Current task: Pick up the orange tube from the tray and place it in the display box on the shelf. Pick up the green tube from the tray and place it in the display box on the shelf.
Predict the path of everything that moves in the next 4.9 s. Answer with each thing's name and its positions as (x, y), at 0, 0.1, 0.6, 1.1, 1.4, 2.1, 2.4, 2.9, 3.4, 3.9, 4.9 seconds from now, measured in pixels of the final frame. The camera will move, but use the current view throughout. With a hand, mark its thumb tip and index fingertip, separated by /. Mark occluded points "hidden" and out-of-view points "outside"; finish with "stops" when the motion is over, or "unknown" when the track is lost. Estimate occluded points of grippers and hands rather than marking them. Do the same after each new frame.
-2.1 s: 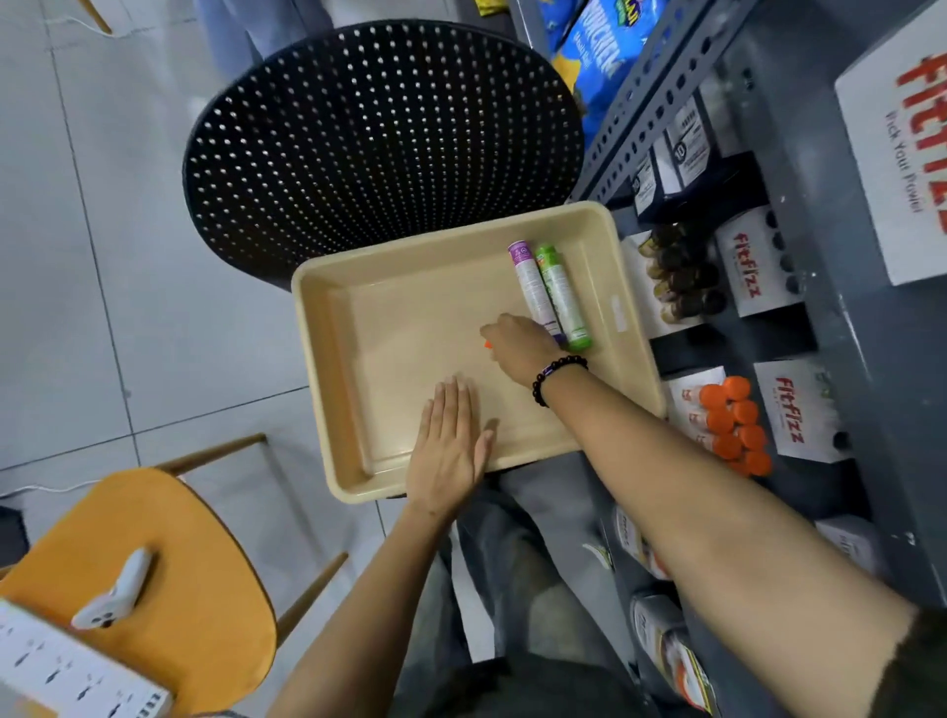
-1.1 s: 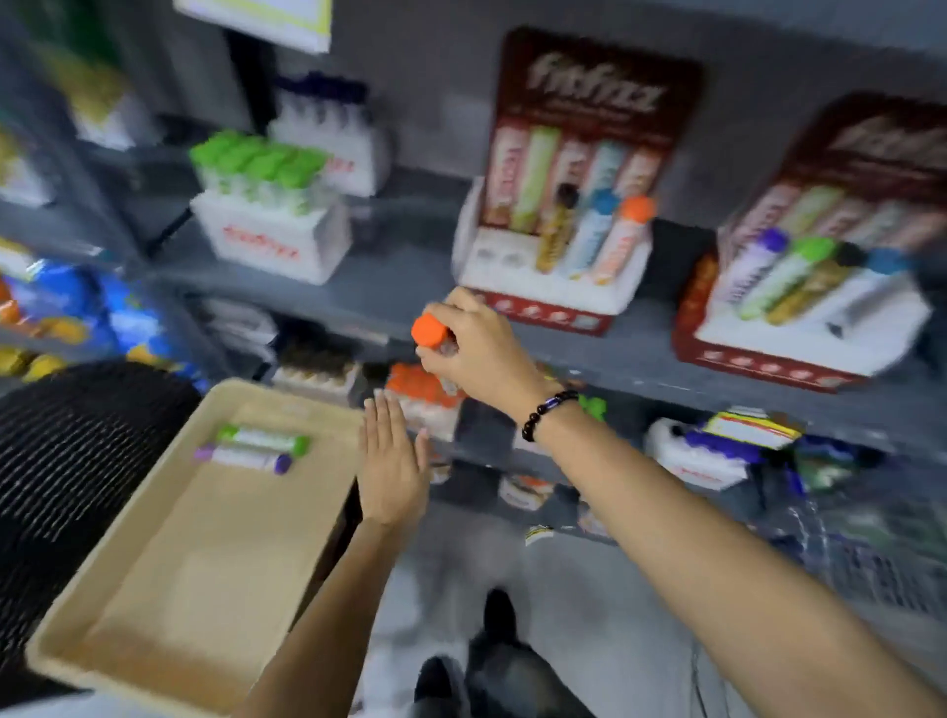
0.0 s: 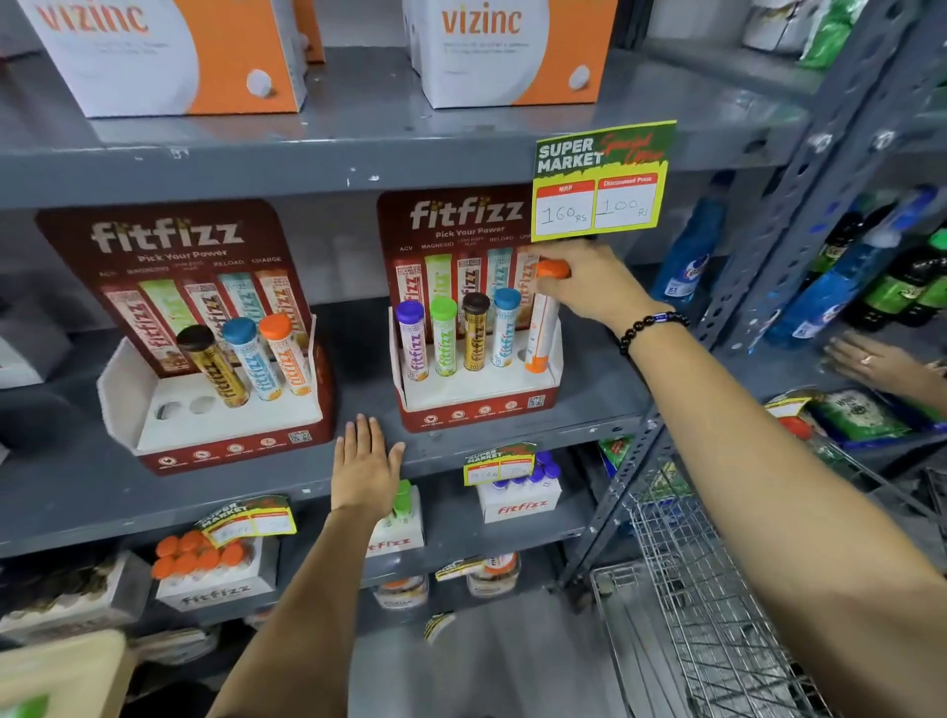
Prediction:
left hand: (394, 441)/(367, 416) (395, 442)/(368, 416) (397, 441)/(369, 415) (398, 442)/(371, 414) (398, 441)/(371, 413) (396, 441)/(370, 415) (397, 442)/(371, 415) (397, 441)/(371, 414) (308, 534)/(286, 495) outside outside
right hand: (540, 279)/(530, 257) (531, 278)/(538, 266) (559, 290)/(559, 272) (535, 260)/(555, 259) (525, 271)/(552, 271) (518, 285)/(542, 285) (522, 284)/(541, 290) (529, 296)/(529, 283) (317, 338)/(309, 308) outside outside/(7, 710)

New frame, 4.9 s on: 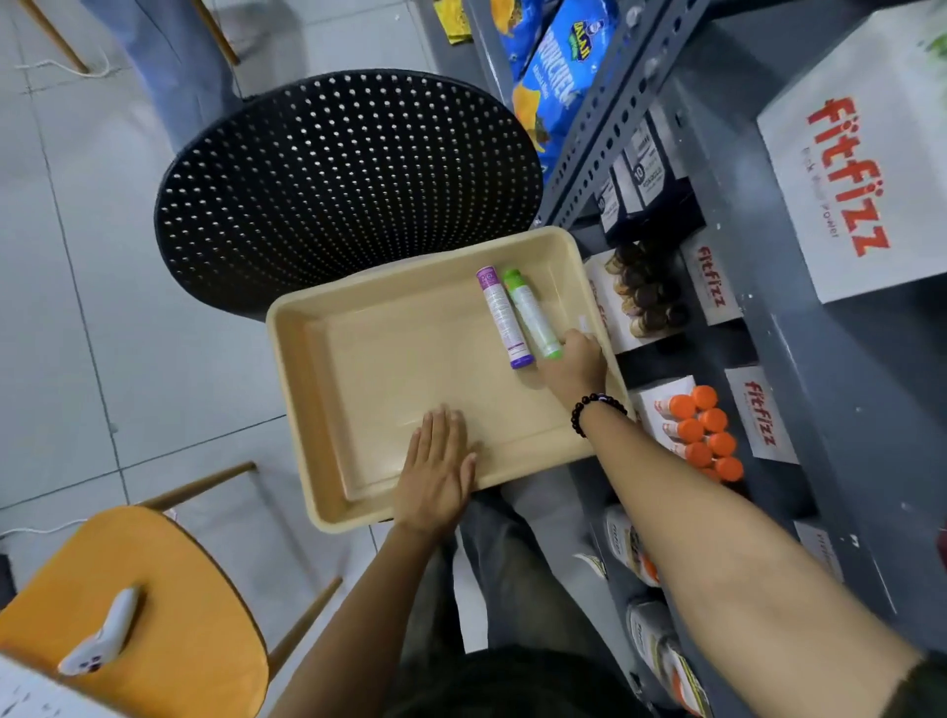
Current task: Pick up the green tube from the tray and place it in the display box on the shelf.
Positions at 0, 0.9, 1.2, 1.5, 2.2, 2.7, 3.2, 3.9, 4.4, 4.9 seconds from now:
green-capped white tube: (533, 315) outside outside outside outside outside outside outside outside outside
left hand: (469, 451)/(452, 412) (763, 495)/(745, 417) outside (927, 530)/(938, 445) (934, 540)/outside (939, 542)/outside (932, 537)/outside (932, 540)/outside (929, 539)/(946, 450) (859, 529)/(891, 449)
right hand: (543, 360)/(557, 349) outside outside outside outside outside outside outside outside outside

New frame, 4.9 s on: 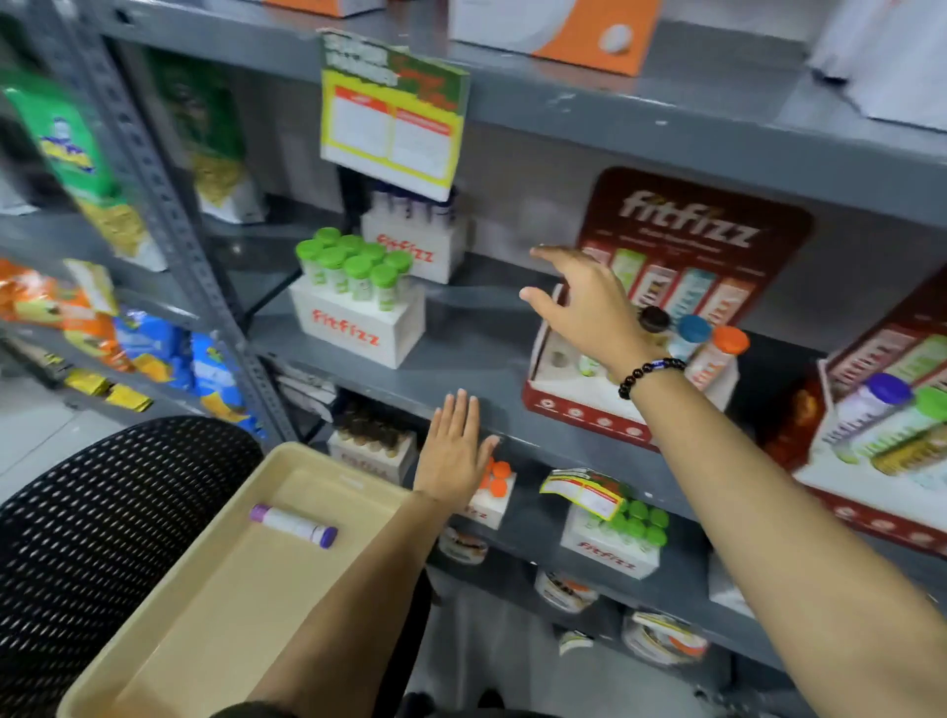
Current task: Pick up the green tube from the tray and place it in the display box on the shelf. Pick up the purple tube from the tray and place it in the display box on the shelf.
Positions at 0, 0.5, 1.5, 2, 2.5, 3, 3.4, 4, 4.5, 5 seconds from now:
purple-capped white tube: (293, 526) (293, 526) (289, 496) (388, 402) (569, 321) (596, 306) (585, 306) (577, 307) (578, 316) (578, 322)
left hand: (490, 432)/(468, 394) (329, 586)/(294, 573) (355, 603)/(315, 604) (391, 473)/(360, 465) (494, 375)/(472, 344) (507, 382)/(486, 354) stops
right hand: (525, 289)/(531, 252) (306, 479)/(295, 471) (316, 493)/(320, 498) (398, 388)/(394, 377) (583, 294)/(593, 285) (616, 281)/(593, 263) (599, 279)/(582, 277) (590, 288)/(577, 259) (610, 300)/(571, 288) (609, 306)/(570, 300)

